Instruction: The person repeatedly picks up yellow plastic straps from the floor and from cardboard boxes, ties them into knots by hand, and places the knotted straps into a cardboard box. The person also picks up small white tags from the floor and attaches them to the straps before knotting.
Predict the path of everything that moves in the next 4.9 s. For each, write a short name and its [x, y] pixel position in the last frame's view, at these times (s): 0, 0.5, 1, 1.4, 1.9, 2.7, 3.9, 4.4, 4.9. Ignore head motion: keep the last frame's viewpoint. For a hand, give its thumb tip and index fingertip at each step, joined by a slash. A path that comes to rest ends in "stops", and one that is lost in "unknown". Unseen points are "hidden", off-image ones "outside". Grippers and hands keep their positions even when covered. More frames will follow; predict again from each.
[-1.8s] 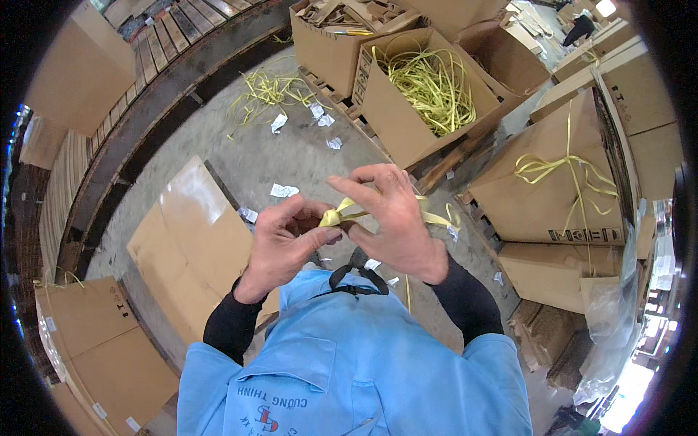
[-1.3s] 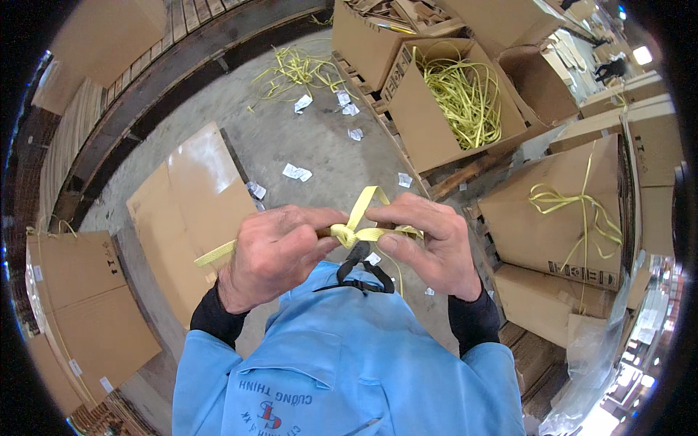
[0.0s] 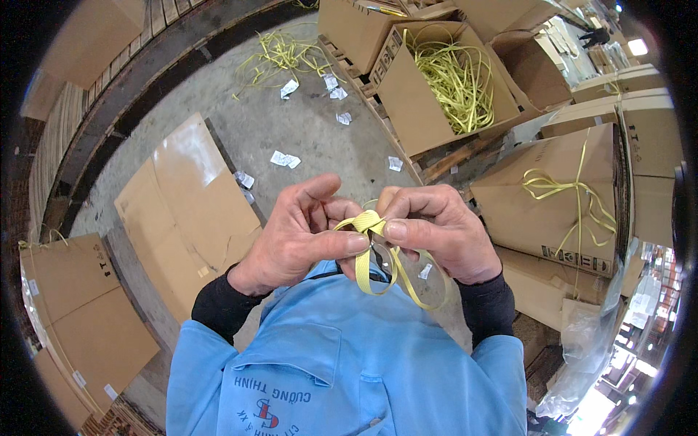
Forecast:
long yellow plastic strap with white tag: [368, 225] [351, 224] [349, 248] [344, 254] [335, 254] [324, 307] [327, 306] [326, 311] [321, 314]
left hand: [363, 236]/[336, 213] [345, 228]/[343, 218] [342, 252]/[331, 256] [333, 263]/[294, 262] [330, 257]/[332, 250] [321, 318]/[318, 313] [323, 316]/[316, 311] [322, 323]/[305, 316] [318, 327]/[299, 321]
right hand: [389, 228]/[385, 240] [361, 249]/[365, 238] [353, 263]/[366, 257] [349, 267]/[344, 260] [348, 265]/[347, 255] [345, 324]/[346, 315] [348, 318]/[350, 312] [355, 335]/[341, 315] [344, 334]/[336, 320]

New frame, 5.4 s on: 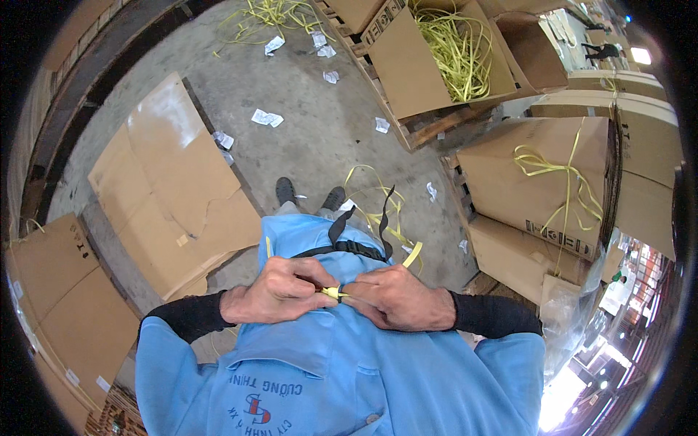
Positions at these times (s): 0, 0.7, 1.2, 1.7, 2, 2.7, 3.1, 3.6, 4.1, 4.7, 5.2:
long yellow plastic strap with white tag: [333, 292] [331, 281] [329, 281] [330, 277] [327, 274] [342, 249] [350, 244] [332, 230] [301, 207] [308, 201] [310, 198]
left hand: [330, 306]/[309, 300] [326, 290]/[302, 290] [325, 290]/[302, 289] [326, 286]/[301, 286] [325, 285]/[298, 284] [332, 266]/[321, 262] [335, 259]/[332, 247] [334, 248]/[328, 235] [297, 233]/[297, 216] [300, 201]/[291, 207] [294, 193]/[292, 194]
right hand: [362, 310]/[353, 299] [359, 297]/[345, 282] [350, 297]/[341, 286] [366, 299]/[348, 284] [348, 297]/[346, 283] [358, 263]/[353, 256] [360, 253]/[364, 253] [353, 238]/[371, 245] [317, 218]/[324, 228] [322, 186]/[318, 196] [339, 179]/[318, 183]

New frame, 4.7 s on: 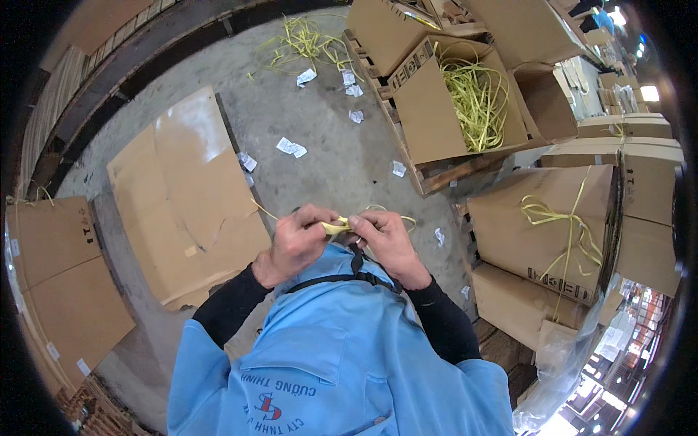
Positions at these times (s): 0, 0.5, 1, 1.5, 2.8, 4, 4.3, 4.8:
long yellow plastic strap with white tag: [339, 226] [343, 222] [365, 197] [412, 207] [376, 213] [209, 182] [244, 194] [424, 185]
left hand: [332, 224]/[324, 228] [329, 216]/[326, 217] [323, 200]/[315, 199] [375, 194]/[371, 199] [207, 32]/[205, 33] [41, 111]/[39, 121] [151, 83]/[161, 101] [363, 249]/[357, 251]
right hand: [354, 214]/[347, 222] [370, 209]/[352, 210] [414, 190]/[404, 179] [453, 211]/[446, 200] [543, 396]/[544, 396] [531, 332]/[536, 333] [529, 287]/[533, 281] [483, 106]/[475, 107]

